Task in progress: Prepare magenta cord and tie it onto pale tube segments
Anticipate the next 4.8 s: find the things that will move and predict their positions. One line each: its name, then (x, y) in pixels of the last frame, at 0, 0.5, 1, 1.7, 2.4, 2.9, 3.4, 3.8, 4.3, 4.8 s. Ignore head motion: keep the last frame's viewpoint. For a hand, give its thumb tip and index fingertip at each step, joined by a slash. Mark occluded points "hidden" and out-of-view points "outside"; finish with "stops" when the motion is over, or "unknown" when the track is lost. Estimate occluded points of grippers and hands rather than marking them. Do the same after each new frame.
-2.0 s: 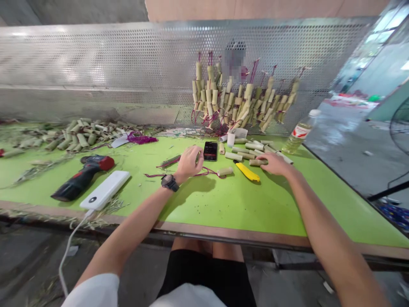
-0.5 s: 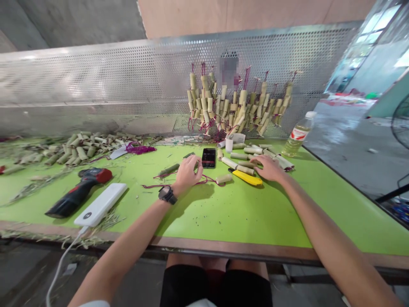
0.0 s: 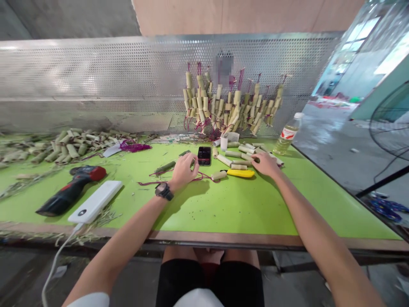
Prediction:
pale hollow tube segment: hidden hidden hidden hidden (264, 168) (251, 154) (214, 185) (216, 184) (219, 182) (219, 177)
magenta cord: (202, 176) (202, 175) (202, 175) (203, 175) (203, 175) (199, 176) (207, 181) (213, 174) (206, 176) (205, 179)
left hand: (195, 163)/(197, 163) (196, 163)/(197, 163) (197, 163)/(198, 164) (197, 164)/(198, 165) (196, 163)/(198, 164) (196, 156)/(193, 166) (209, 166)/(214, 173) (213, 171)/(210, 180) (212, 166)/(209, 174) (215, 166)/(207, 176)
right hand: (251, 159)/(249, 159) (253, 162)/(252, 158) (254, 162)/(254, 161) (252, 157)/(251, 153) (263, 163)/(267, 168) (248, 146)/(251, 141) (202, 191)/(204, 190) (212, 171)/(217, 179) (208, 183)/(215, 191) (221, 167)/(221, 169)

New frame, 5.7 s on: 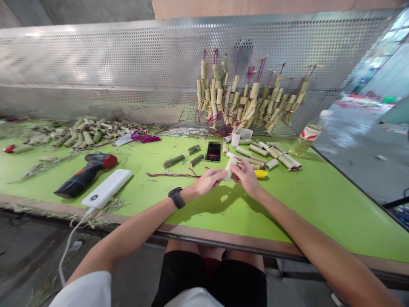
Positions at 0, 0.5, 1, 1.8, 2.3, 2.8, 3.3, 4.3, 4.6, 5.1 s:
pale hollow tube segment: (230, 168) (239, 164) (239, 168) (245, 160) (242, 162) (252, 158) (250, 161) (256, 158) (261, 160) (268, 153)
magenta cord: (216, 181) (218, 171) (220, 175) (219, 170) (221, 171) (226, 168) (228, 170) (232, 167) (233, 168) (235, 163)
left hand: (232, 170)/(225, 181) (224, 162)/(225, 171) (229, 167)/(222, 176) (226, 167)/(223, 174) (225, 168)/(224, 175) (224, 168)/(222, 175) (224, 169)/(222, 176) (224, 168)/(223, 175) stops
right hand: (228, 164)/(230, 161) (235, 158)/(234, 166) (223, 170)/(223, 171) (232, 160)/(233, 162) (229, 164)/(231, 163) (241, 157)/(242, 155) (239, 165)/(243, 173) (251, 153)/(253, 160) (249, 164)/(259, 169) (255, 151)/(258, 158)

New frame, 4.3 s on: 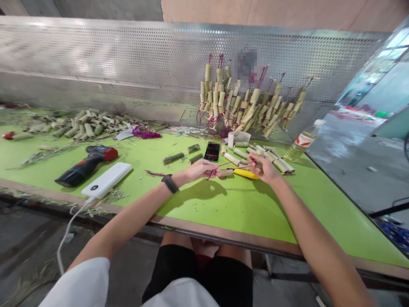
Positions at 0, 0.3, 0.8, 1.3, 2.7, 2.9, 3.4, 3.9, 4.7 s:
pale hollow tube segment: (252, 160) (256, 162) (264, 156) (263, 156) (230, 173) (230, 172) (234, 169) (233, 170) (231, 171)
magenta cord: (229, 167) (230, 168) (232, 164) (232, 164) (206, 189) (206, 186) stops
right hand: (248, 155)/(249, 162) (245, 165)/(254, 171) (252, 153)/(254, 160) (250, 151)/(252, 158) (215, 175)/(219, 182) (217, 172)/(222, 180) (219, 168)/(220, 176) (218, 170)/(221, 177) (216, 174)/(220, 181)

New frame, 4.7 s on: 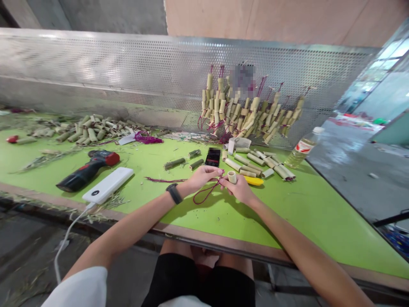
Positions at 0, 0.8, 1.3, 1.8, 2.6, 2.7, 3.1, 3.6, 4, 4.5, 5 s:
pale hollow tube segment: (232, 177) (230, 179) (229, 180) (231, 179) (228, 185) (228, 186) (237, 176) (236, 176) (236, 177) (235, 179) (239, 175)
magenta cord: (208, 190) (207, 193) (207, 193) (207, 193) (208, 195) (208, 195) (208, 192) (206, 190) (204, 192) (208, 184) (215, 182)
left hand: (224, 172)/(224, 176) (226, 176)/(225, 179) (226, 178)/(226, 179) (226, 177)/(226, 178) (226, 179)/(226, 180) (226, 178)/(226, 180) (225, 173)/(224, 175) (226, 176)/(225, 179) (226, 176)/(225, 181) (224, 178)/(222, 183) (224, 178)/(221, 182)
right hand: (217, 180)/(221, 187) (217, 184)/(222, 188) (218, 185)/(224, 189) (218, 182)/(223, 188) (221, 187)/(224, 190) (222, 189)/(224, 190) (225, 176)/(227, 180) (224, 177)/(223, 176) (225, 177)/(225, 179) (224, 179)/(222, 180) (229, 173)/(230, 176)

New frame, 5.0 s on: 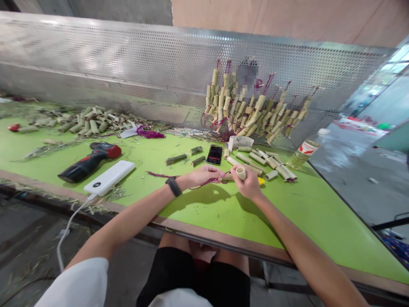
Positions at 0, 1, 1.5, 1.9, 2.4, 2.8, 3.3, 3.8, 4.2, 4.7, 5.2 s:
pale hollow tube segment: (241, 173) (231, 184) (235, 177) (230, 182) (227, 188) (229, 183) (234, 177) (236, 175) (238, 177) (234, 183) (239, 181)
magenta cord: (216, 179) (213, 165) (216, 172) (215, 173) (214, 183) (215, 183) (219, 180) (218, 175) (223, 171) stops
left hand: (226, 176)/(222, 180) (215, 155)/(215, 164) (222, 166)/(225, 172) (217, 178)/(220, 169) (218, 184)/(223, 178) (221, 182)/(221, 174) (225, 177)/(218, 186) (226, 178)/(223, 181) (224, 167)/(217, 175) (222, 161)/(213, 169) (217, 161)/(220, 164)
right hand: (231, 171)/(231, 174) (222, 185)/(220, 185) (221, 178)/(222, 176) (219, 182)/(216, 176) (219, 189)/(214, 186) (220, 185)/(222, 189) (220, 180)/(223, 185) (223, 178)/(222, 178) (224, 177)/(231, 185) (224, 182)/(227, 187) (225, 178)/(229, 188)

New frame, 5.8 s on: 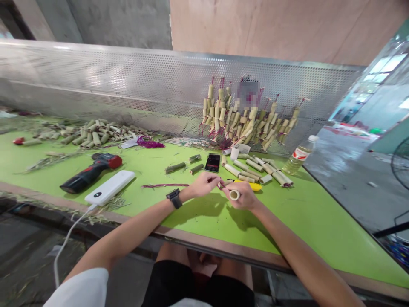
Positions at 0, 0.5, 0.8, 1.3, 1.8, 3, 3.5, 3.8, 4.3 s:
pale hollow tube segment: (235, 195) (233, 192) (229, 192) (227, 204) stops
magenta cord: (222, 182) (218, 185) (218, 185) (220, 182) (217, 183) (219, 179) (218, 177) (222, 172) (220, 179)
left hand: (223, 179)/(222, 186) (224, 180)/(216, 188) (223, 179)/(220, 187) (224, 179)/(216, 187) (224, 183)/(221, 190) (221, 178)/(217, 187) (219, 175)/(213, 178) (216, 165)/(208, 172) (220, 171)/(217, 179)
right hand: (223, 190)/(232, 199) (223, 188)/(222, 191) (222, 191)/(220, 192) (218, 189)/(220, 192) (225, 175)/(222, 194) (223, 180)/(221, 180) (226, 178)/(223, 178) (231, 173)/(229, 173) (226, 177)/(223, 177)

